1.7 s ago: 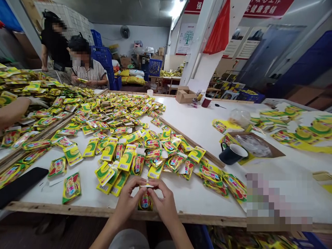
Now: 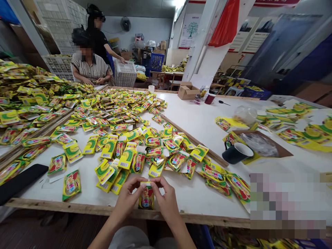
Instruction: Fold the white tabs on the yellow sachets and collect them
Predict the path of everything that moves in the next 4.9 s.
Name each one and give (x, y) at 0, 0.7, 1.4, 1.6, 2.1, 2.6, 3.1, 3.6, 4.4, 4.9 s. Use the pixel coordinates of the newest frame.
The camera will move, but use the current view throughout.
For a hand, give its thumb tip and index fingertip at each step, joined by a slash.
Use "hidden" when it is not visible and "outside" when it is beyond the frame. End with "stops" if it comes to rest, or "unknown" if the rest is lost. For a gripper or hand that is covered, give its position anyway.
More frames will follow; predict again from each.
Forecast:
yellow-green sachet with white tab: (157, 167) (157, 167) (157, 167) (157, 167) (157, 167) (157, 167) (157, 167) (157, 167) (158, 167) (154, 186)
left hand: (146, 184)/(148, 181) (146, 184)/(149, 183) (145, 189)/(149, 187) (145, 188)/(148, 186) (143, 188)/(148, 185) (139, 189)/(148, 183) (142, 190)/(144, 192) (144, 193)/(147, 186) (162, 176)/(158, 162) (152, 192)/(151, 180)
right hand: (152, 182)/(150, 183) (151, 188)/(149, 184) (151, 190)/(149, 186) (151, 190)/(148, 187) (152, 192)/(147, 189) (148, 192)/(142, 190) (149, 192)/(144, 190) (149, 191)/(147, 189) unknown

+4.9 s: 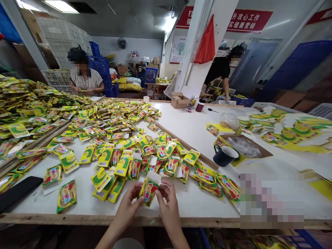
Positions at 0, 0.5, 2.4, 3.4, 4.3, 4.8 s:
yellow-green sachet with white tab: (149, 190) (149, 201) hidden hidden hidden hidden
yellow-green sachet with white tab: (154, 165) (154, 165) (153, 177) (147, 199) (146, 199) (166, 203)
left hand: (147, 195)/(146, 184) (149, 192)/(151, 185) (152, 186)/(146, 173) (144, 191)/(147, 184) (146, 185)/(147, 186) (142, 182)/(142, 173)
right hand: (158, 188)/(161, 181) (154, 189)/(152, 187) unknown

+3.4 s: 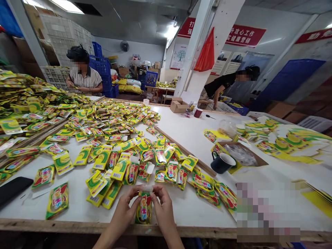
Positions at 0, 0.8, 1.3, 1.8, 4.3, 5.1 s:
yellow-green sachet with white tab: (144, 207) (144, 207) (165, 212) hidden hidden hidden
yellow-green sachet with white tab: (132, 173) (132, 173) (132, 173) (134, 181) hidden hidden
yellow-green sachet with white tab: hidden hidden hidden hidden (137, 190) (145, 208)
left hand: (141, 197)/(145, 190) (144, 192)/(145, 192) (140, 188)/(140, 178) (136, 181)/(136, 171) (132, 184)/(129, 177) (144, 198)/(144, 189)
right hand: (152, 192)/(150, 190) (148, 192)/(147, 193) (174, 207)/(171, 203) (184, 210)/(182, 205) (178, 208)/(177, 203) (153, 197)/(150, 191)

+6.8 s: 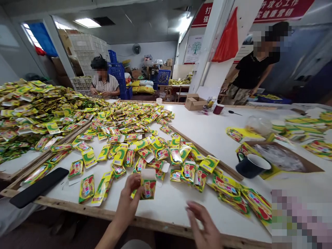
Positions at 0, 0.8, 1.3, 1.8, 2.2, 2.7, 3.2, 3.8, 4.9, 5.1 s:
yellow-green sachet with white tab: (147, 187) (157, 205) (159, 205) (158, 203) (157, 205) (240, 245) hidden hidden hidden hidden
yellow-green sachet with white tab: (131, 187) (131, 187) (131, 187) (131, 187) (131, 187) (137, 183) (156, 198) (165, 204) stops
left hand: (143, 185)/(140, 175) (154, 196)/(156, 191) (154, 196)/(158, 191) (157, 189)/(159, 189) (156, 194)/(159, 191) (139, 186)/(136, 174) (159, 197)/(151, 181) (163, 198)/(161, 185) (165, 190)/(166, 190) (164, 189)/(165, 190)
right hand: (192, 213)/(192, 204) (163, 194)/(161, 194) (165, 195)/(161, 193) (163, 188)/(161, 190) (164, 194)/(161, 194) (248, 240)/(256, 235) (242, 236)/(244, 228) (172, 198)/(172, 191) (169, 188)/(167, 191) (168, 187)/(167, 190)

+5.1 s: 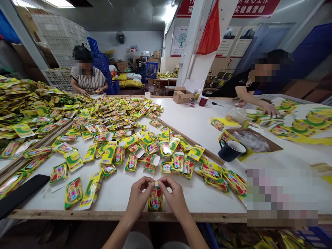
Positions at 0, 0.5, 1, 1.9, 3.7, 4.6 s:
yellow-green sachet with white tab: (131, 163) (131, 163) (136, 172) (150, 197) hidden hidden
yellow-green sachet with white tab: (150, 166) (150, 166) (150, 166) (150, 166) (152, 164) (147, 197)
left hand: (155, 182)/(156, 183) (153, 184)/(155, 181) (138, 180)/(134, 169) (146, 193)/(149, 183) (150, 168)/(154, 157) (145, 191)/(146, 183)
right hand: (159, 180)/(158, 183) (166, 189)/(163, 188) (198, 205)/(198, 203) (157, 185)/(154, 181) unknown

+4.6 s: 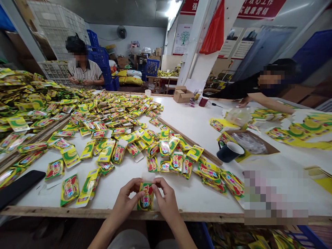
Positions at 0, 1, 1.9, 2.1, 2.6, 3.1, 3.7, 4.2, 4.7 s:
yellow-green sachet with white tab: (152, 163) (152, 163) (156, 161) (152, 166) (157, 194) (158, 196) (157, 195) (170, 200) hidden
left hand: (144, 190)/(145, 182) (146, 181)/(147, 180) (155, 169)/(161, 170) (153, 170)/(158, 171) (153, 184)/(150, 176) (154, 188)/(157, 185) (155, 184)/(155, 183) (146, 185)/(149, 179) (121, 150)/(115, 142)
right hand: (153, 184)/(152, 184) (153, 180)/(151, 181) (222, 220)/(220, 217) (164, 201)/(161, 197) (158, 190)/(161, 179) (165, 185)/(161, 184) (161, 182)/(158, 183) (180, 193)/(176, 191) (201, 205)/(199, 201)

